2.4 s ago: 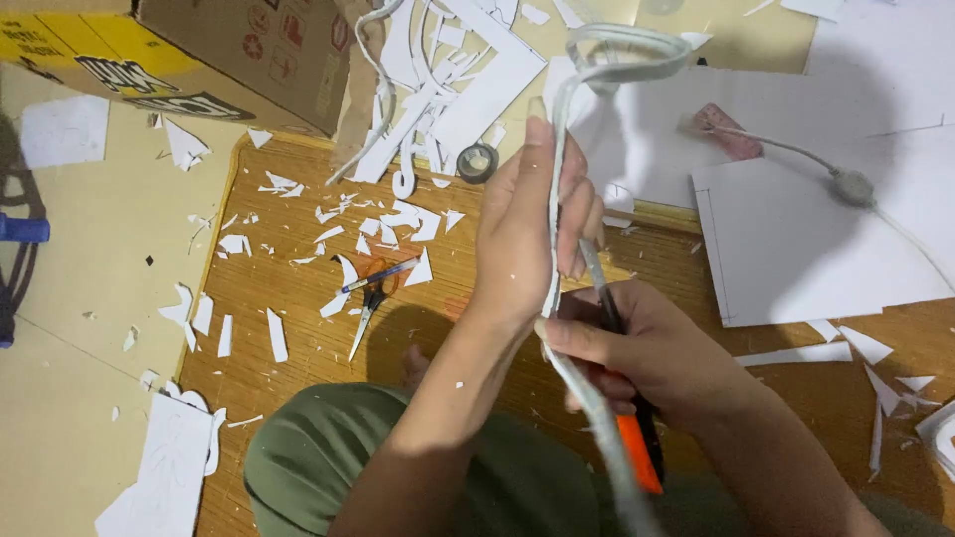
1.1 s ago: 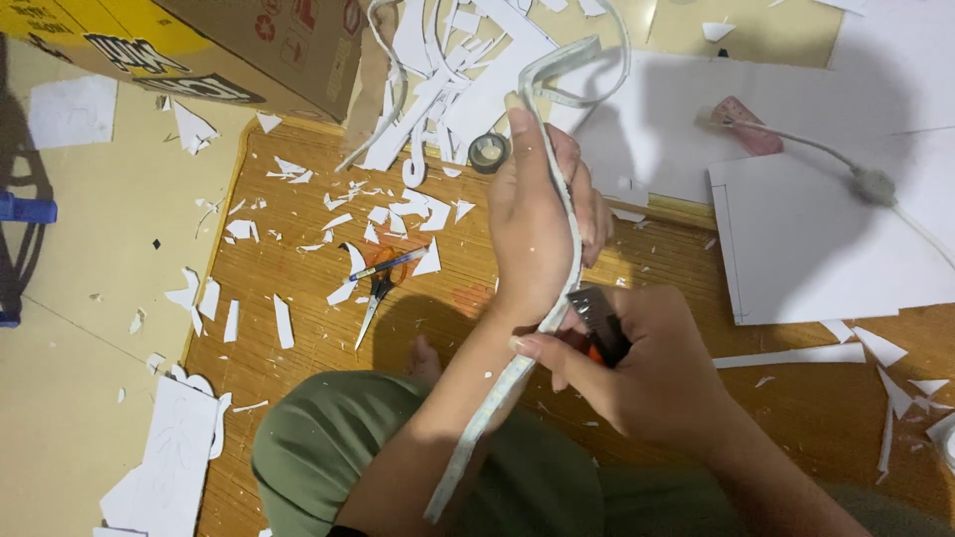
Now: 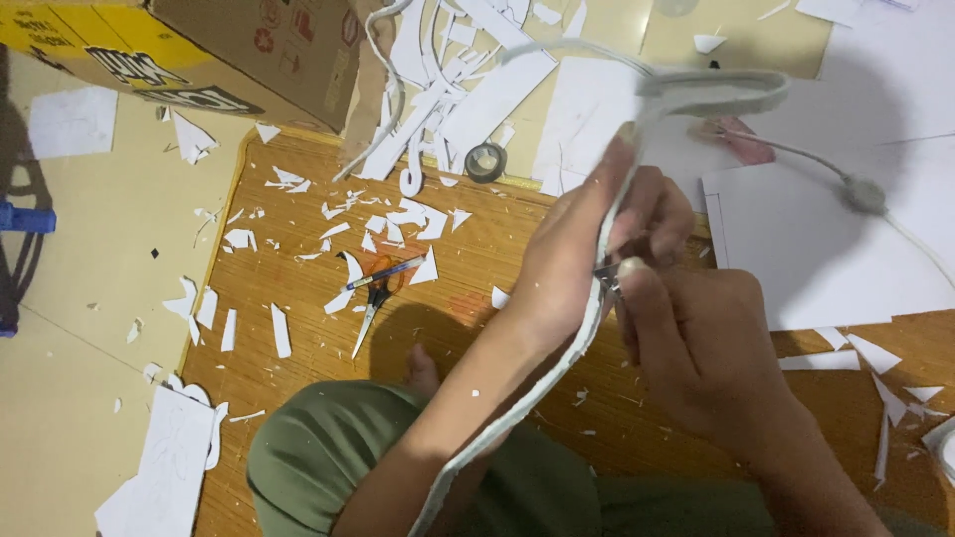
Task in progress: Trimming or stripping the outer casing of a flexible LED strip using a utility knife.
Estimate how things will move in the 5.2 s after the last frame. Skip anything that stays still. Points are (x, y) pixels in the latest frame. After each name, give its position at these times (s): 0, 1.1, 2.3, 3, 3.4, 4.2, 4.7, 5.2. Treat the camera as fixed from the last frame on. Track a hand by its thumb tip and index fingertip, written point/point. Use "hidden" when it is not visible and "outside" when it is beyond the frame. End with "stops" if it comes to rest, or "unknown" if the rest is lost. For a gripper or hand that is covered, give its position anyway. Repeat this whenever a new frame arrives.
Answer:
white flexible LED strip: (619, 194) (633, 205) (586, 197) (621, 226) (625, 233) (589, 225) (612, 204) (552, 201)
orange and black utility knife: (624, 295) (613, 287) (727, 328) (660, 317) (645, 312) (671, 312) (632, 317) (619, 325)
left hand: (615, 151)/(618, 241) (631, 166)/(609, 250) (601, 142)/(647, 160) (653, 179)/(694, 218) (657, 186)/(688, 224) (569, 135)/(620, 154) (612, 144)/(619, 244) (517, 146)/(570, 224)
right hand: (635, 275)/(637, 357) (606, 298)/(607, 347) (696, 291)/(670, 334) (654, 307)/(643, 349) (638, 308)/(668, 388) (583, 318)/(636, 352) (610, 343)/(622, 336) (588, 359)/(616, 365)

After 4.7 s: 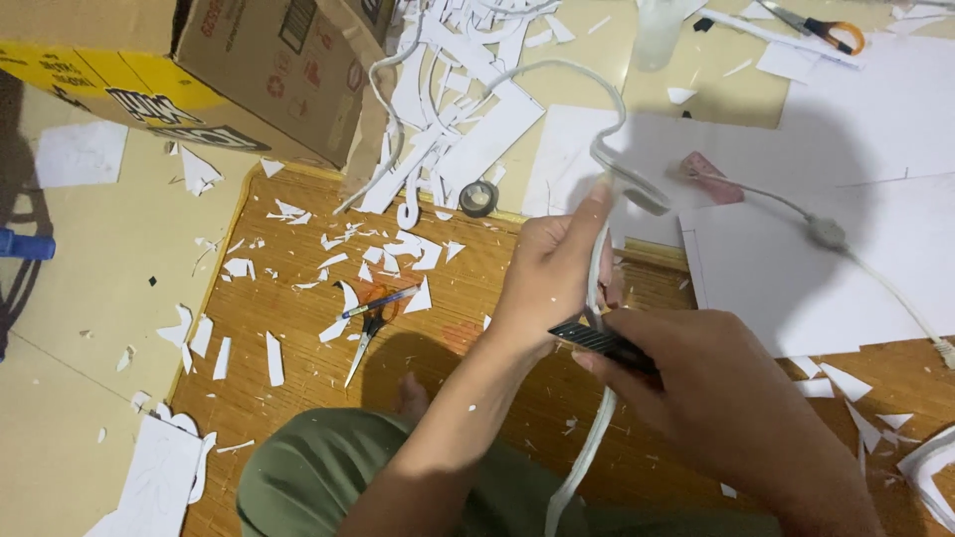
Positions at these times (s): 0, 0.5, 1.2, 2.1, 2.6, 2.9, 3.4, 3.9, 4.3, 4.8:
white flexible LED strip: (600, 246) (547, 241) (565, 238) (555, 239) (541, 241) (541, 239) (557, 248) (553, 245) (559, 249) (571, 254)
orange and black utility knife: (619, 349) (608, 357) (603, 375) (596, 394) (600, 384) (596, 383) (619, 339) (598, 337) (589, 328) (586, 330)
left hand: (600, 193)/(607, 282) (516, 193)/(562, 263) (546, 183)/(565, 272) (531, 181)/(558, 267) (506, 180)/(544, 261) (509, 178)/(544, 261) (561, 182)/(556, 268) (551, 179)/(546, 275) (563, 185)/(553, 274) (582, 188)/(562, 270)
right hand: (599, 373)/(610, 367) (579, 388)/(605, 395) (626, 405)/(606, 366) (597, 396)/(598, 391) (560, 396)/(586, 379) (548, 403)/(571, 370) (600, 328)/(611, 377) (585, 331)/(600, 402) (580, 335)/(610, 412) (590, 345)/(625, 408)

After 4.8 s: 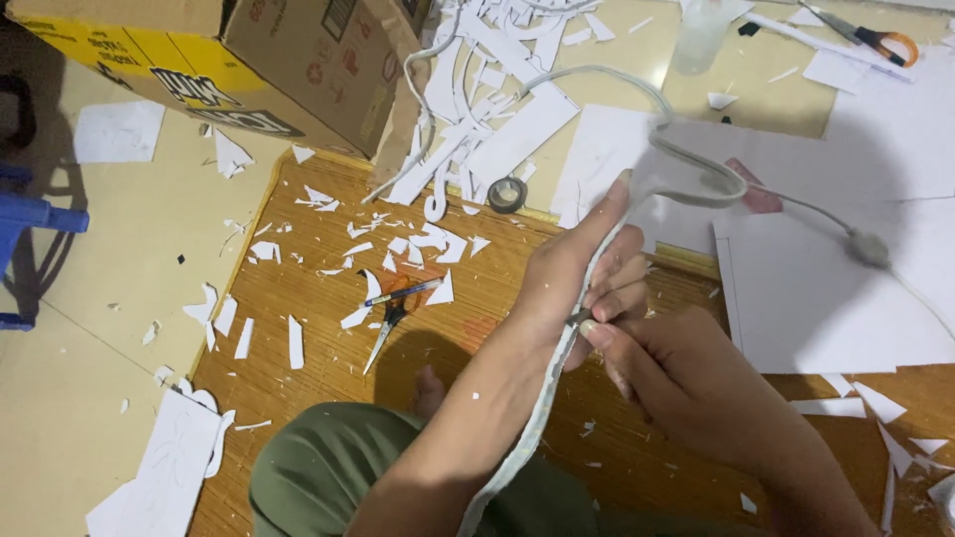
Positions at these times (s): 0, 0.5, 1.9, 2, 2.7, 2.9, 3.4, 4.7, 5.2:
white flexible LED strip: (601, 251) (596, 250) (589, 247) (586, 247) (567, 241) (565, 240) (555, 241) (587, 243) (603, 253)
orange and black utility knife: (609, 328) (613, 343) (604, 341) (602, 344) (597, 356) (597, 357) (582, 392) (663, 369) (658, 323)
left hand: (616, 183)/(592, 267) (609, 181)/(589, 263) (596, 177)/(579, 265) (591, 178)/(577, 263) (559, 177)/(563, 254) (554, 178)/(561, 253) (536, 180)/(555, 258) (588, 185)/(591, 269) (611, 204)/(602, 273)
right hand: (613, 344)/(646, 409) (596, 356)/(595, 388) (584, 355)/(589, 390) (578, 356)/(614, 392) (566, 363)/(610, 403) (565, 368)/(615, 408) (542, 402)/(584, 446) (668, 299)/(652, 374) (631, 310)/(619, 344)

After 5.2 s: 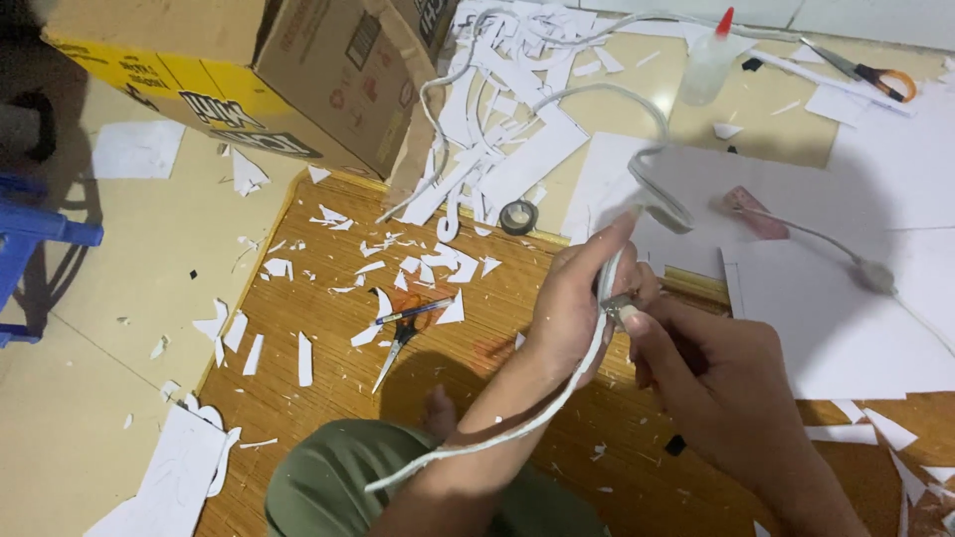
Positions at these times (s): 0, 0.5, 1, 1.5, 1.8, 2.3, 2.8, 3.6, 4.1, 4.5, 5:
white flexible LED strip: (610, 272) (619, 280) (621, 280) (614, 283) (615, 288) (620, 288) (630, 305) (582, 404) (567, 429) (578, 465) (590, 535)
orange and black utility knife: (664, 340) (682, 342) (689, 349) (687, 350) (683, 355) (687, 349) (683, 373) outside outside outside outside
left hand: (617, 225)/(609, 290) (643, 238)/(627, 296) (641, 237)/(622, 299) (630, 232)/(622, 289) (636, 235)/(611, 298) (645, 238)/(620, 291) (615, 226)/(640, 307) (521, 318)/(570, 415) (500, 338)/(559, 435) (499, 347)/(558, 433) (492, 392)/(556, 494)
right hand: (638, 327)/(626, 360) (645, 333)/(642, 370) (644, 333)/(622, 349) (642, 340)/(643, 367) (640, 346)/(636, 365) (641, 341)/(634, 371) (617, 394)/(657, 410) outside/(605, 467) outside/(610, 510) outside outside

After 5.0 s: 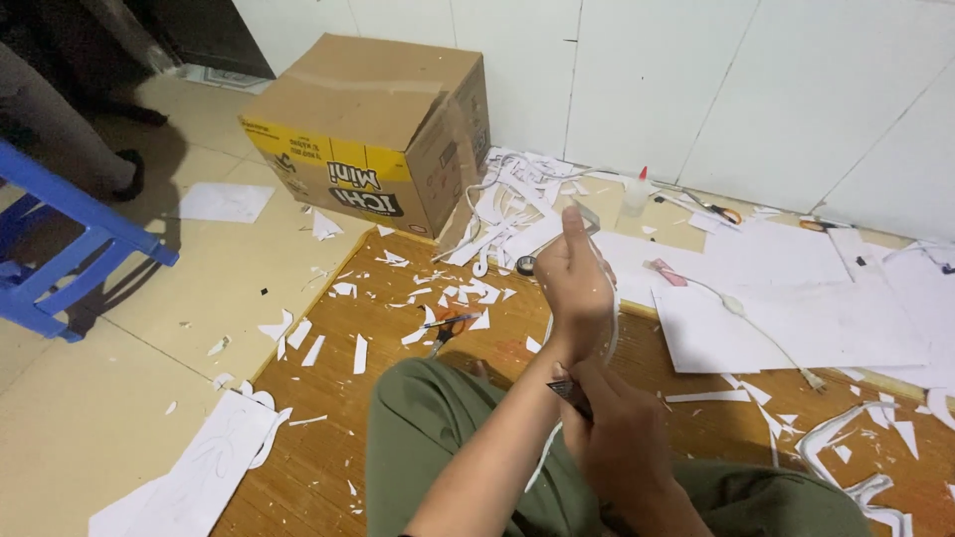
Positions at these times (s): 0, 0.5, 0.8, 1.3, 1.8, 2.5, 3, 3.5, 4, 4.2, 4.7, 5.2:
white flexible LED strip: (612, 291) (616, 269) (620, 265) (634, 295) (625, 264) (619, 260) (644, 280) (660, 261) (657, 256) (653, 264) (646, 269) (639, 269)
orange and black utility knife: (575, 397) (681, 375) (662, 365) (624, 376) (639, 333) (683, 356) (688, 332) (670, 309) (675, 299) (682, 309) (676, 315) (671, 310)
left hand: (566, 215)/(594, 273) (579, 203)/(613, 266) (575, 200)/(622, 264) (664, 245)/(630, 305) (617, 229)/(636, 274) (614, 208)/(622, 275) (646, 247)/(664, 295) (649, 255)/(636, 304) (648, 247)/(637, 298) (642, 256)/(665, 283) (638, 260)/(647, 300) (633, 256)/(652, 296)
right hand: (566, 400)/(568, 383) (639, 348)/(650, 338) (611, 347)/(620, 329) (628, 394)/(600, 353) (625, 338)/(625, 300) (692, 324)/(670, 331) (663, 320)/(658, 337) (661, 319)/(646, 326) (664, 297)/(651, 315) (659, 305)/(649, 317) (649, 307)/(648, 325) (647, 301)/(637, 313)

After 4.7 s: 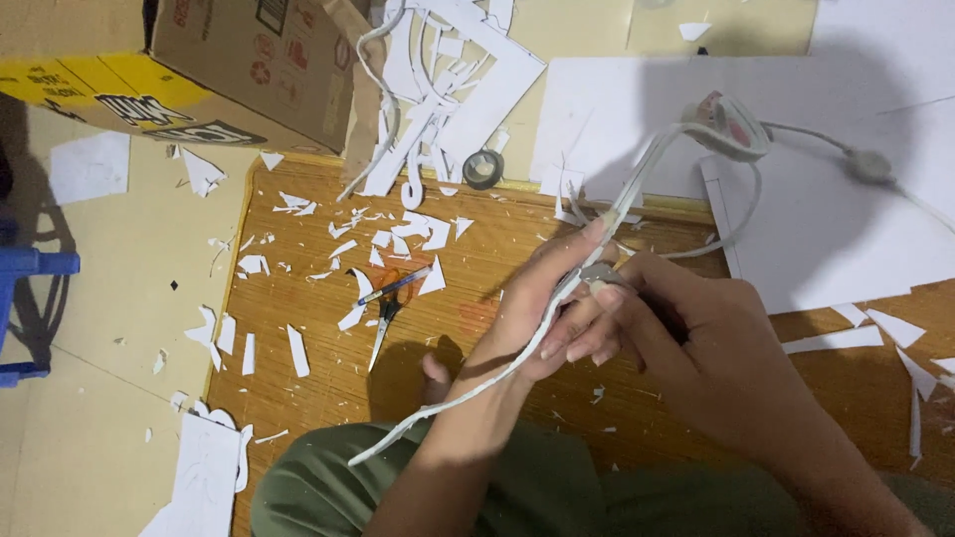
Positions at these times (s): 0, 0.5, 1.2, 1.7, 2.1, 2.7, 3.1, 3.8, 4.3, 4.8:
white flexible LED strip: (600, 246) (590, 246) (590, 243) (583, 249) (588, 254) (577, 253) (586, 260) (558, 262) (572, 261) (570, 268)
orange and black utility knife: (657, 310) (650, 301) (650, 293) (631, 302) (643, 306) (634, 305) (635, 311) (598, 328) (623, 321) (594, 337)
left hand: (589, 229)/(603, 302) (581, 221)/(610, 294) (581, 229)/(556, 295) (571, 231)/(591, 293) (580, 240)/(552, 310) (569, 237)/(551, 302) (578, 238)/(590, 299) (555, 230)/(562, 277) (565, 228)/(604, 284) (567, 234)/(578, 271)
right hand: (612, 302)/(616, 326) (610, 291)/(598, 308) (616, 279)/(604, 309) (593, 297)/(581, 323) (609, 289)/(596, 312) (599, 297)/(590, 311) (597, 298)/(593, 321) (561, 330)/(567, 370) (586, 302)/(567, 312) (562, 337)/(571, 375)

